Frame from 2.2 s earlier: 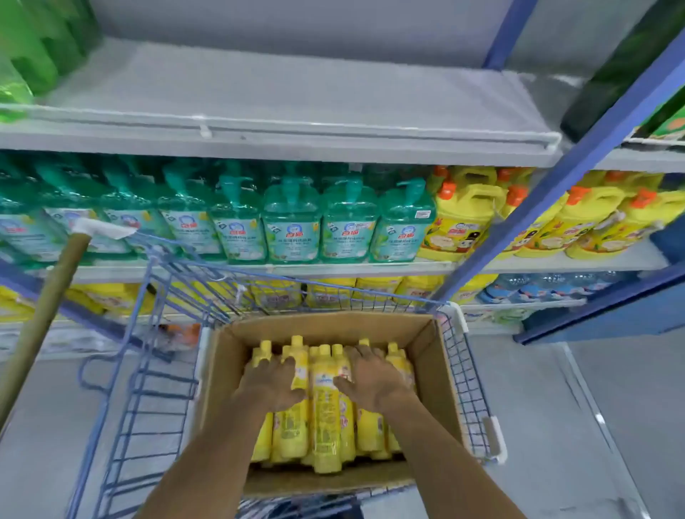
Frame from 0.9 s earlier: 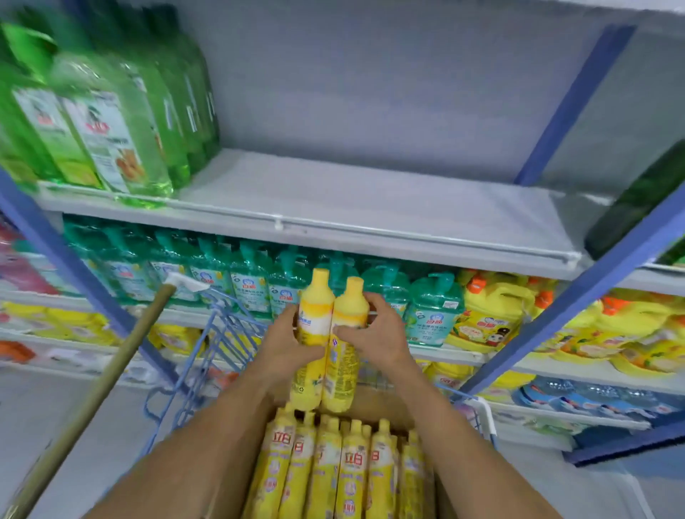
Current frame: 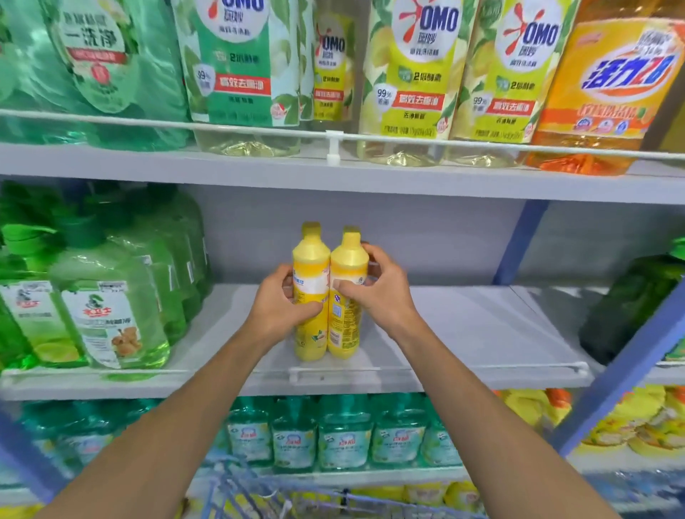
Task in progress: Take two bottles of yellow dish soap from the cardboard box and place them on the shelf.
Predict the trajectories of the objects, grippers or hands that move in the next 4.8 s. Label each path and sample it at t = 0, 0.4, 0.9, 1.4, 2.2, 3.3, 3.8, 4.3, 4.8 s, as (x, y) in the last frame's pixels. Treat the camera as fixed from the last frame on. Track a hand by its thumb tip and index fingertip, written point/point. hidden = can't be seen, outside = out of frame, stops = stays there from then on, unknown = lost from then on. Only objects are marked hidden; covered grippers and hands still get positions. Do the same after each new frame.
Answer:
yellow dish soap bottle: (310, 292) (311, 290) (313, 290) (314, 291) (315, 254) (316, 243) (317, 244) (316, 219) (316, 219)
yellow dish soap bottle: (347, 292) (347, 291) (348, 293) (350, 295) (344, 256) (343, 245) (343, 245) (344, 220) (344, 220)
left hand: (320, 309)/(309, 277) (327, 314)/(305, 283) (325, 314)/(312, 283) (328, 327)/(310, 296) (325, 294)/(310, 280) (322, 282)/(316, 269) (327, 285)/(315, 268) (341, 322)/(320, 291) (378, 504)/(345, 438)
right hand: (334, 286)/(353, 250) (328, 290)/(358, 266) (344, 299)/(358, 272) (334, 327)/(357, 300) (331, 299)/(346, 284) (332, 282)/(342, 271) (331, 284)/(344, 270) (348, 317)/(359, 285) (411, 481)/(430, 417)

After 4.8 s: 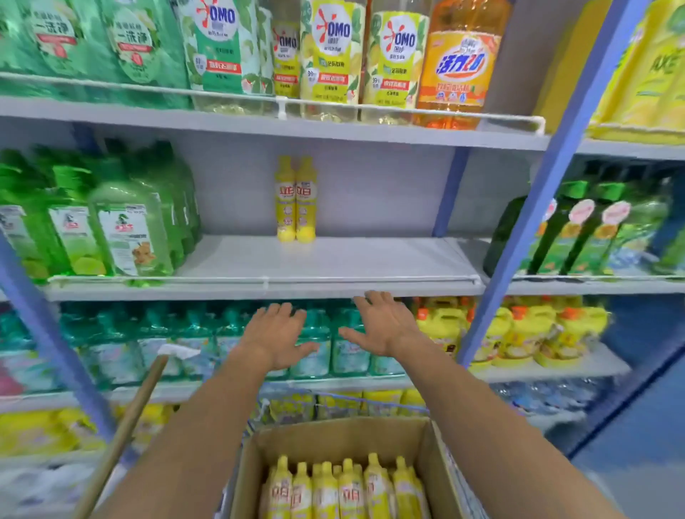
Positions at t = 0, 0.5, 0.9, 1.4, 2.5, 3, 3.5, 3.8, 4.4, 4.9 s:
yellow dish soap bottle: (279, 492) (279, 492) (279, 492) (285, 507) (325, 339) (296, 226) (269, 215) (270, 220) (279, 222) (281, 223)
yellow dish soap bottle: (377, 490) (377, 490) (377, 490) (378, 502) (361, 346) (326, 226) (295, 216) (297, 220) (304, 222) (306, 221)
left hand: (318, 341)/(300, 313) (330, 444)/(313, 419) (317, 472)/(296, 453) (296, 495)/(280, 478) (324, 337)/(308, 309) (307, 218)/(296, 192) (289, 213)/(277, 194) (287, 244)/(277, 225) (289, 250)/(277, 229) (291, 255)/(279, 240)
right hand: (340, 327)/(358, 299) (357, 434)/(369, 404) (369, 466)/(380, 444) (364, 480)/(381, 469) (346, 344)/(353, 324) (311, 213)/(323, 190) (292, 210)/(305, 194) (290, 243)/(307, 228) (297, 252)/(312, 233) (294, 259)/(305, 241)

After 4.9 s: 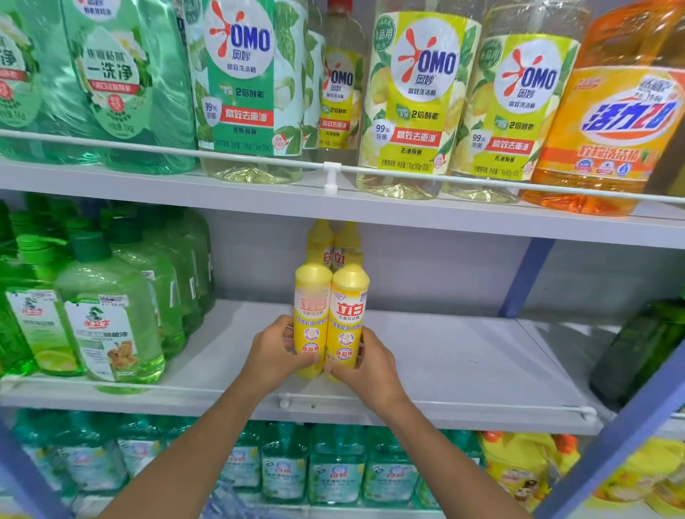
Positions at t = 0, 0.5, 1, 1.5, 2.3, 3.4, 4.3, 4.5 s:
yellow dish soap bottle: (311, 316) (311, 305) (315, 275) (318, 270) (314, 239) stops
yellow dish soap bottle: (347, 317) (344, 307) (343, 277) (343, 272) (343, 241) stops
left hand: (322, 357)/(306, 330) (322, 352)/(305, 330) (324, 317)/(309, 301) (327, 313)/(308, 299) (325, 351)/(312, 324) outside outside outside
right hand: (325, 364)/(342, 334) (323, 356)/(348, 343) (328, 322)/(345, 313) (328, 316)/(345, 309) (343, 351)/(357, 327) outside outside outside

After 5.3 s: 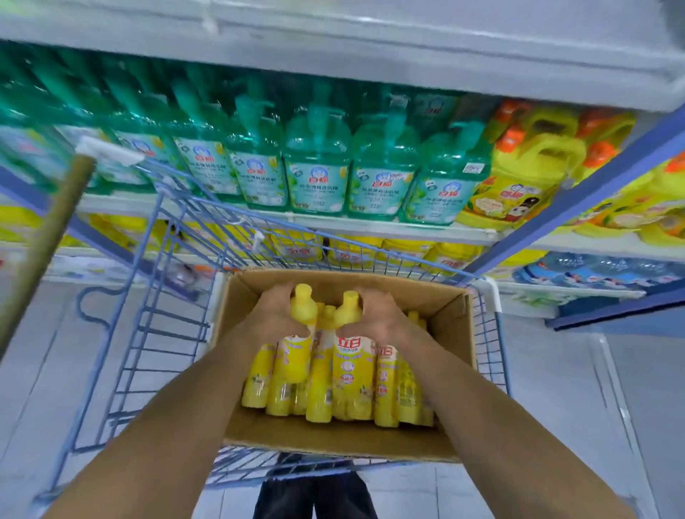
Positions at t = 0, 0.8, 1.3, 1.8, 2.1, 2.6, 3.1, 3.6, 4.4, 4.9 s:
yellow dish soap bottle: (298, 337) outside outside outside outside outside outside outside outside outside
yellow dish soap bottle: (348, 345) outside outside outside outside outside outside outside stops
left hand: (311, 339)/(302, 298) outside outside outside outside outside outside outside outside outside
right hand: (334, 332)/(349, 304) outside outside outside outside outside outside outside outside outside

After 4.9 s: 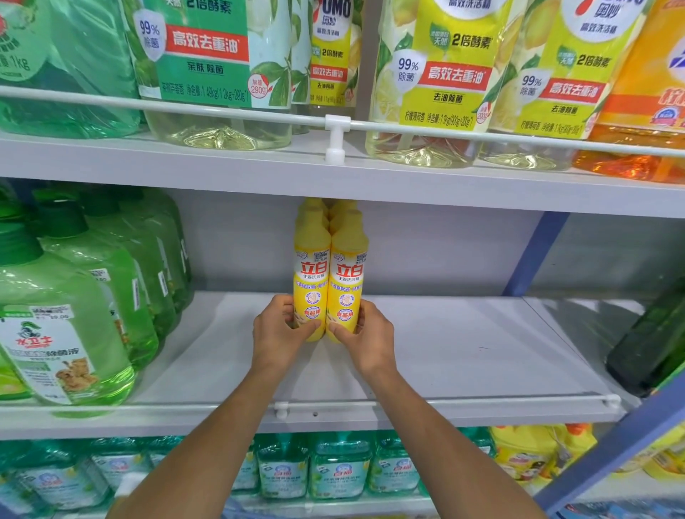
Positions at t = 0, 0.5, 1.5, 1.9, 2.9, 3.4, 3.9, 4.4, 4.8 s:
yellow dish soap bottle: (311, 278) (315, 284) (313, 230) stops
yellow dish soap bottle: (346, 279) (348, 282) (351, 228) stops
yellow dish soap bottle: hidden hidden outside outside outside outside (379, 514) (294, 371) (301, 350)
yellow dish soap bottle: hidden hidden outside outside outside outside outside (361, 424) (351, 363)
left hand: (324, 320)/(302, 302) (318, 332)/(295, 306) outside outside outside outside (391, 496)/(364, 435) (332, 347)/(302, 293) (332, 336)/(304, 293)
right hand: (326, 324)/(347, 305) (337, 332)/(358, 310) outside outside outside outside (403, 494)/(416, 421) (345, 332)/(369, 278) (336, 322)/(355, 272)

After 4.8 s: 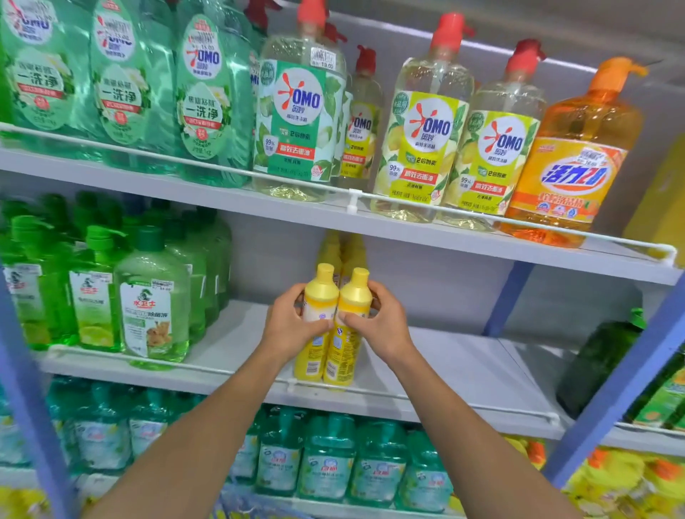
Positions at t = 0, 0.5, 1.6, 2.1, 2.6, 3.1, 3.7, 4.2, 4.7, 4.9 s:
yellow dish soap bottle: (317, 323) (318, 319) (321, 319) (321, 316) (323, 312) stops
yellow dish soap bottle: (348, 326) (351, 323) (351, 321) (351, 320) (352, 318) stops
left hand: (336, 324)/(321, 294) (328, 346)/(313, 316) (327, 354)/(315, 327) (326, 353)/(313, 327) (327, 347)/(310, 330) (331, 340)/(310, 325) (330, 336)/(311, 322) (314, 377)/(306, 343) outside/(310, 473) outside
right hand: (340, 317)/(357, 286) (336, 341)/(352, 320) (344, 345)/(357, 319) (339, 351)/(353, 325) (331, 355)/(354, 338) (333, 343)/(353, 330) (335, 340)/(351, 328) (345, 373)/(366, 346) outside/(372, 460) outside

